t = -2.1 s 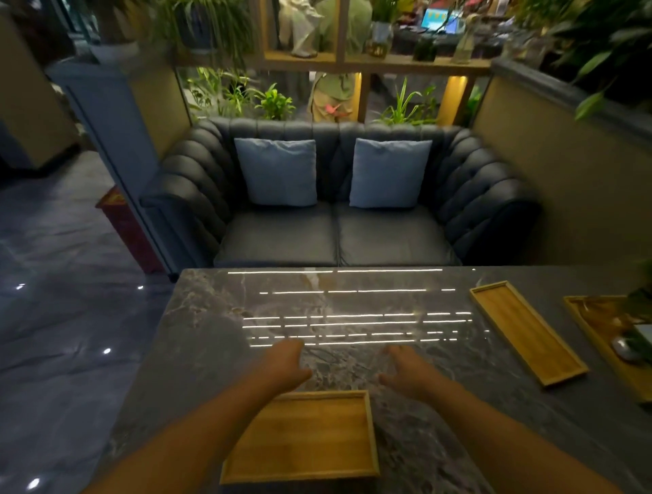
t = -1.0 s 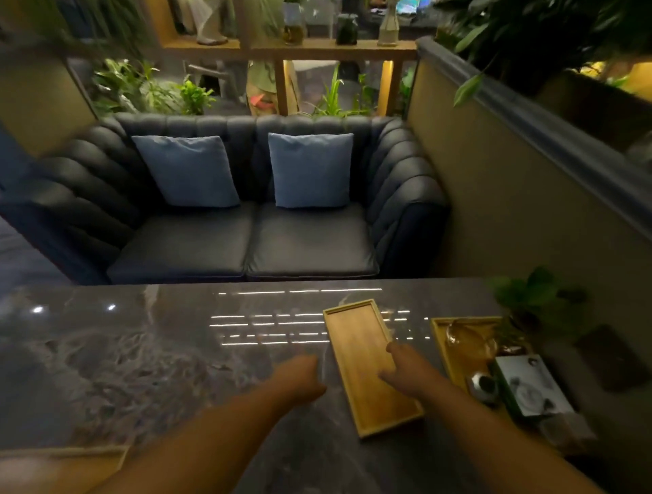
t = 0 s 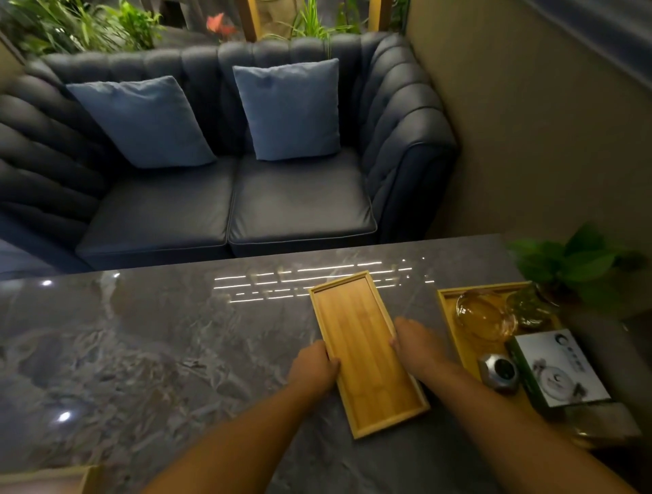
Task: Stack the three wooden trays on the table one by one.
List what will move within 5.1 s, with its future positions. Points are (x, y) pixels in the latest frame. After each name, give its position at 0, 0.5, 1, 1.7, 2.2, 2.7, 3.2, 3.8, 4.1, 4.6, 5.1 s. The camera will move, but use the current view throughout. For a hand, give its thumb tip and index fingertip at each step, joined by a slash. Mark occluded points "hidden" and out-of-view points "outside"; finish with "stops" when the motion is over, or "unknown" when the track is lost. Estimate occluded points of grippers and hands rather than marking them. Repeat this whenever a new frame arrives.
rectangular wooden tray: (367, 352) (362, 352) (351, 326) (223, 363) (12, 390) outside outside outside outside outside outside
left hand: (339, 356)/(331, 355) (324, 354)/(321, 354) (305, 323)/(302, 314) (160, 365)/(172, 356) outside outside outside outside outside outside outside
right hand: (391, 335)/(394, 334) (387, 338)/(390, 341) (389, 312)/(392, 327) (260, 359)/(264, 354) (53, 438)/(71, 424) outside outside outside outside outside outside

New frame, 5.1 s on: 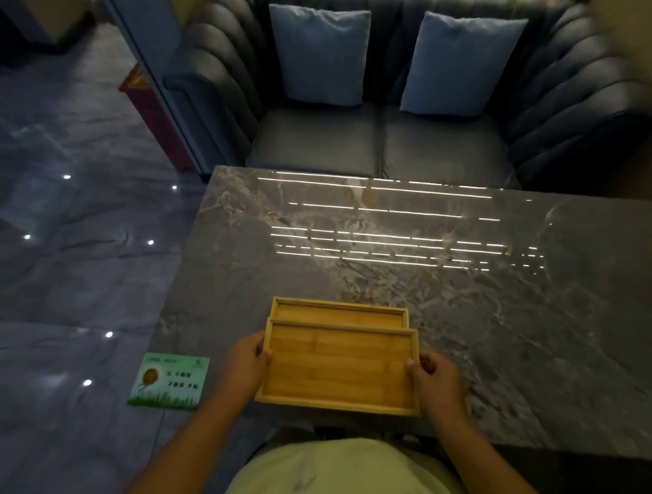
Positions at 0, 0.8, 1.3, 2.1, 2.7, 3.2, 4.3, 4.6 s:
rectangular wooden tray: (339, 367) (336, 344) (337, 340) (334, 342) (348, 336) (344, 310) (210, 276) (204, 280)
rectangular wooden tray: (339, 316) hidden hidden hidden hidden (361, 342) (239, 287) (236, 289)
left hand: (270, 349)/(276, 343) (271, 325)/(270, 323) (272, 323)/(270, 318) (270, 328)/(266, 331) (273, 348)/(284, 345) (279, 352)/(289, 353) (192, 346)/(199, 329) (189, 345)/(191, 331)
right hand: (408, 361)/(407, 358) (403, 339)/(401, 353) (403, 335)/(400, 348) (398, 339)/(395, 343) (411, 334)/(402, 336) (404, 282)/(396, 287) (244, 221)/(245, 226) (229, 223)/(229, 229)

